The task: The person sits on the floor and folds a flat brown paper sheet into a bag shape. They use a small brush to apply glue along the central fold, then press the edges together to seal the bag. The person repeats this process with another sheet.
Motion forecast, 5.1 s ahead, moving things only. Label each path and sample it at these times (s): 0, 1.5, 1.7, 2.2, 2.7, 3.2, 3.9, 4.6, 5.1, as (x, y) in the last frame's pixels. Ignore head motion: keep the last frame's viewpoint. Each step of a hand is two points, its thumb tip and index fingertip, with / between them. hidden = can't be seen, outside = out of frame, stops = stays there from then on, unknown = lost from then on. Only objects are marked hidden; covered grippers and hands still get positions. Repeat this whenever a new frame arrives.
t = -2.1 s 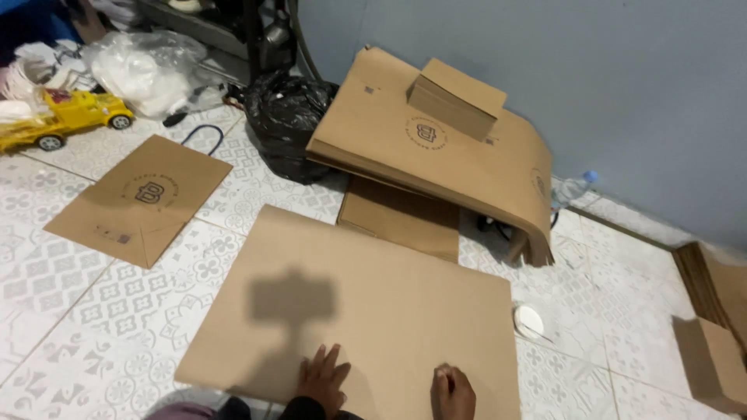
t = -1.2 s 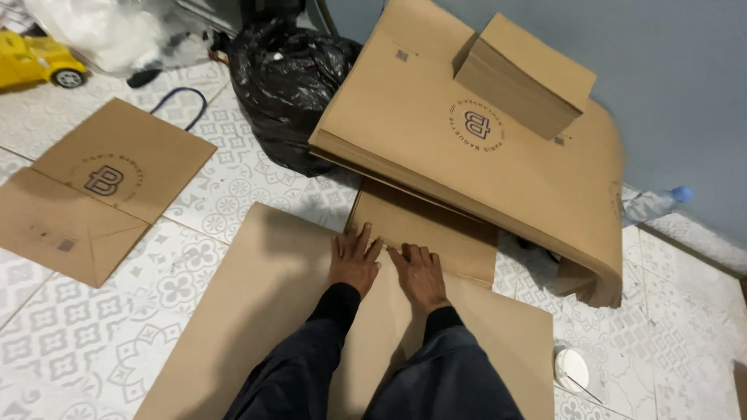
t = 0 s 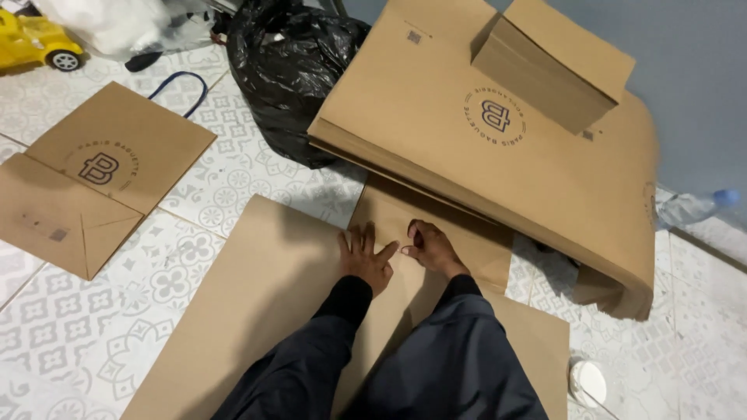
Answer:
brown paper sheet with printed logo: (360, 344) (360, 344) (360, 344) (360, 344) (360, 344) (360, 344) (368, 350) (369, 352) (376, 356)
left hand: (387, 265)/(395, 246) (386, 268)/(393, 246) (386, 269)/(393, 246) (390, 324)/(389, 289) outside outside outside outside outside
right hand: (402, 252)/(411, 239) (403, 249)/(413, 237) (403, 254)/(411, 238) (441, 306)/(437, 313) outside outside outside outside outside

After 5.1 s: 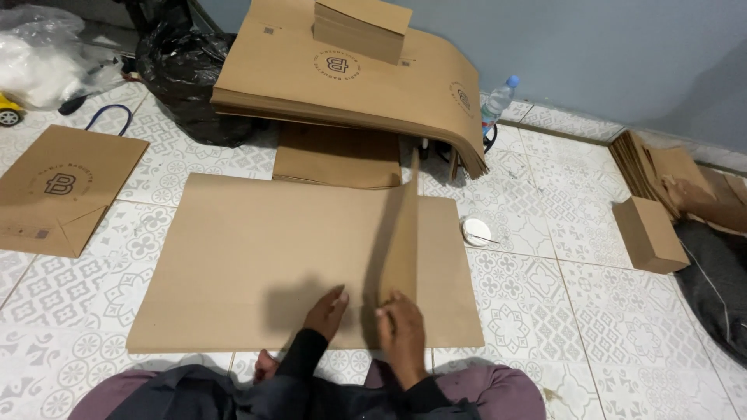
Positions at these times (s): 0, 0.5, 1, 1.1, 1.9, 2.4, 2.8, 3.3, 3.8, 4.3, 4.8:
brown paper sheet with printed logo: (315, 259) (318, 262) (319, 264) (313, 266) (288, 270) (288, 270) (292, 270) (307, 274) (335, 293) stops
left hand: (346, 301)/(342, 287) (314, 282)/(314, 270) (331, 284)/(332, 272) (312, 292)/(311, 279) (265, 314)/(257, 298) (270, 313)/(263, 295) (292, 288)/(277, 264) (325, 239)/(315, 209) (345, 254)/(334, 218) stops
right hand: (383, 316)/(382, 314) (392, 247)/(403, 231) (405, 252)/(414, 235) (395, 249)/(408, 231) (334, 261)/(353, 234) (337, 262)/(355, 239) (338, 262)/(355, 238) (361, 260)/(373, 243) (385, 280)/(397, 261) (369, 217)/(378, 203) (371, 216)/(385, 205)

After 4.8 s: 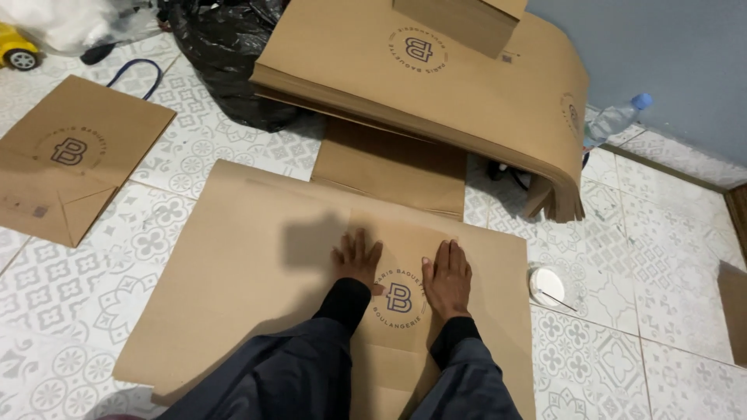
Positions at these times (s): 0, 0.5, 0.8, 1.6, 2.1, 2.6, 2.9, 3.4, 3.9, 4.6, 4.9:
brown paper sheet with printed logo: (364, 317) (364, 317) (364, 317) (355, 305) (357, 307) (358, 306) (358, 308) (372, 324) (375, 349) (382, 332) (389, 344)
left hand: (383, 291)/(378, 243) (383, 293)/(377, 245) (383, 292)/(378, 243) (364, 328)/(349, 287) (367, 331)/(352, 289) (370, 334)/(354, 289) (358, 323)/(339, 282) (281, 347)/(251, 312) (276, 334)/(254, 307) (264, 312)/(255, 303) (270, 347)/(280, 341)
right hand: (425, 258)/(444, 244) (429, 288)/(446, 268) (432, 348)/(446, 320) (430, 322)/(443, 297) (434, 392)/(442, 363) outside (440, 406)/(456, 395) (504, 417)/(511, 414) (345, 396)/(358, 358) (348, 388)/(362, 351) (344, 381)/(350, 348)

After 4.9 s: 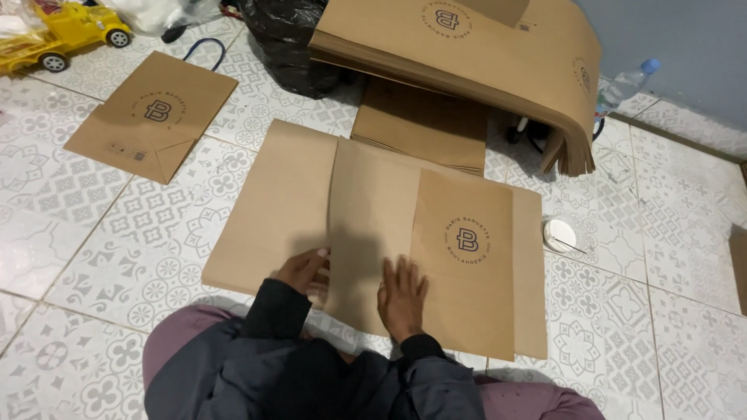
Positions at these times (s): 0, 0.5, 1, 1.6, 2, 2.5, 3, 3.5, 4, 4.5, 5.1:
brown paper sheet with printed logo: (418, 254) (421, 249) (440, 249) stops
left hand: (325, 249)/(330, 252) (327, 206)/(333, 218) (359, 210)/(366, 199) (400, 230)/(390, 207) (402, 221)/(388, 195) (408, 196)/(396, 167) (410, 193)/(398, 165) (410, 193)/(399, 166) (409, 191)/(399, 164) (404, 231)/(388, 200) (404, 234)/(386, 205)
right hand: (381, 284)/(385, 260) (368, 286)/(364, 260) (365, 286)/(367, 261) (427, 235)/(427, 229) (414, 241)/(422, 231) (414, 242)/(425, 223) (414, 241)/(421, 224) (414, 241)/(421, 225) (412, 244)/(420, 226) (412, 244)/(418, 227) (414, 274)/(428, 259)

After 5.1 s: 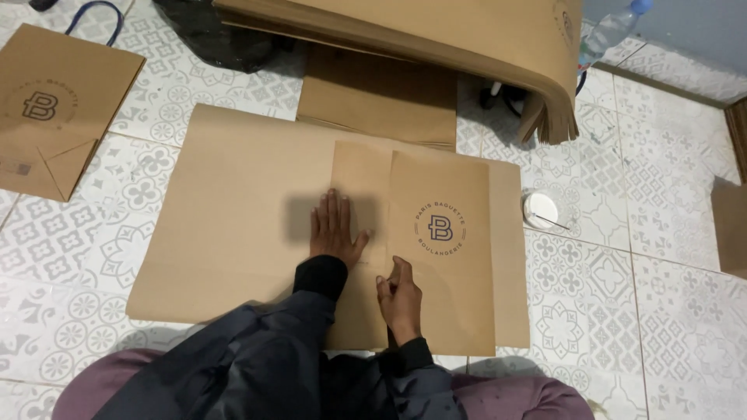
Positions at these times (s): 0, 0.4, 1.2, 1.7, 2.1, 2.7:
left hand: (368, 233)/(345, 199) (370, 231)/(344, 198) (368, 232)/(345, 198) (353, 274)/(333, 241) (345, 322)/(327, 282) (325, 345)/(322, 287)
right hand: (382, 279)/(397, 259) (379, 278)/(387, 257) (371, 299)/(374, 272) (370, 299)/(374, 275) (368, 302)/(372, 276) (364, 308)/(371, 280)

